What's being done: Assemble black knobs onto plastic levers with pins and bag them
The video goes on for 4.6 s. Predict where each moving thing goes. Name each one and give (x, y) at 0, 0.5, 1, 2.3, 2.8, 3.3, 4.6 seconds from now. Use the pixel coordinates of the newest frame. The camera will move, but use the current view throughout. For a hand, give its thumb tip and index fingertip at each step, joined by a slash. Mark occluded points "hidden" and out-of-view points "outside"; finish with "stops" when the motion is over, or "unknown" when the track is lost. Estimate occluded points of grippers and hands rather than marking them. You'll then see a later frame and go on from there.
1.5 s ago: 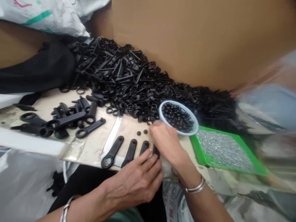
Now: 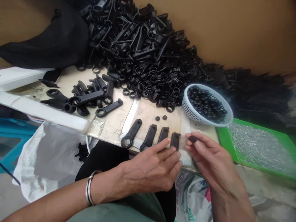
small round black knob: (192, 139) (178, 134) (176, 134) hidden hidden hidden (175, 137)
small round black knob: (165, 118) (165, 118) (165, 118) (177, 132) (166, 132) stops
small round black knob: (158, 118) (158, 118) (158, 118) (158, 118) (158, 118) (158, 118) (180, 122)
black plastic lever: (175, 143) (174, 143) hidden (170, 154) stops
black plastic lever: (163, 135) (163, 135) (163, 135) (162, 140) (161, 140) (161, 139) (160, 149)
right hand: (194, 143)/(192, 134) (183, 137)/(178, 133) (180, 136)/(177, 133) (177, 134)/(175, 128) (169, 134)/(168, 135) (164, 136)/(164, 132) (181, 125)/(178, 117)

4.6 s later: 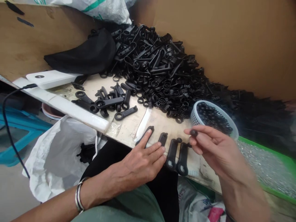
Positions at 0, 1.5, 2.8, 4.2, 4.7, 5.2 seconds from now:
small round black knob: (194, 133) (165, 134) (172, 135) (176, 132) (164, 135) (162, 134)
right hand: (195, 135)/(192, 128) (168, 135)/(169, 138) (173, 137)/(171, 132) (177, 135)/(178, 129) (167, 135)/(165, 134) (172, 137)/(166, 141)

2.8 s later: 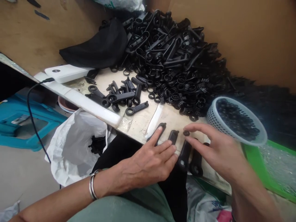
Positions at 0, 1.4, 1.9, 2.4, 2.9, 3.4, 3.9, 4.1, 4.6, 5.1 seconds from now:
small round black knob: (186, 133) (192, 130) (178, 132) (175, 132) (179, 131) stops
small round black knob: hidden hidden hidden hidden hidden hidden hidden (237, 120) (194, 125) (189, 122)
left hand: (173, 159)/(175, 156) (171, 159)/(176, 155) (172, 157)/(176, 154) (172, 159)/(177, 156) (173, 158)/(178, 155) (170, 160)/(179, 155) (153, 148)/(162, 144) (154, 148)/(162, 144) (158, 150)/(163, 146) (159, 150)/(163, 146)
right hand: (188, 135)/(185, 130) (194, 133)/(195, 127) (181, 133)/(178, 131) (186, 135)/(179, 139) (189, 130)/(187, 128) (231, 123)/(228, 121) unknown

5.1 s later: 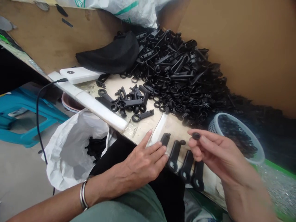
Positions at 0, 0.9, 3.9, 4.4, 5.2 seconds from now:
small round black knob: (196, 136) (170, 137) (172, 135) stops
left hand: (163, 160)/(167, 156) (163, 162)/(166, 159) (204, 187)/(223, 188) (221, 193)/(229, 194) (200, 154)/(209, 160)
right hand: (199, 139)/(189, 133) (172, 138)/(172, 138) unknown

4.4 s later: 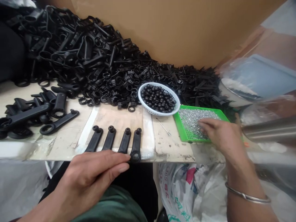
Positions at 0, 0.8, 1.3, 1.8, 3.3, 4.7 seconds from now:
bunch of small metal pins: hidden (122, 155) (114, 156) (113, 168) (99, 165) (102, 162)
left hand: (125, 166)/(131, 162) (112, 137)/(135, 135) (110, 137)/(123, 139) (111, 141)/(128, 149) (100, 147)/(117, 146) (95, 139)/(113, 142)
right hand: (200, 121)/(198, 123) (128, 157)/(117, 149) (122, 158)/(114, 151) (129, 166)/(123, 161) (135, 134)/(138, 128) (110, 160)/(103, 160)

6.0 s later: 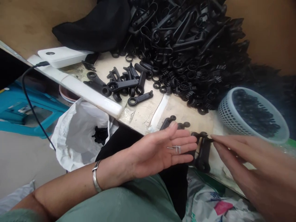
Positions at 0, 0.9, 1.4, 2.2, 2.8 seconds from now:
bunch of small metal pins: (175, 149) (168, 146) (167, 144) stops
left hand: (176, 122)/(196, 134) (170, 121)/(187, 133) (169, 120)/(186, 131) (164, 117)/(185, 130) (161, 117)/(183, 129)
right hand: (214, 150)/(212, 140) (201, 123)/(197, 124) (195, 121)/(191, 121) (180, 146)/(174, 142) (179, 144)/(175, 142)

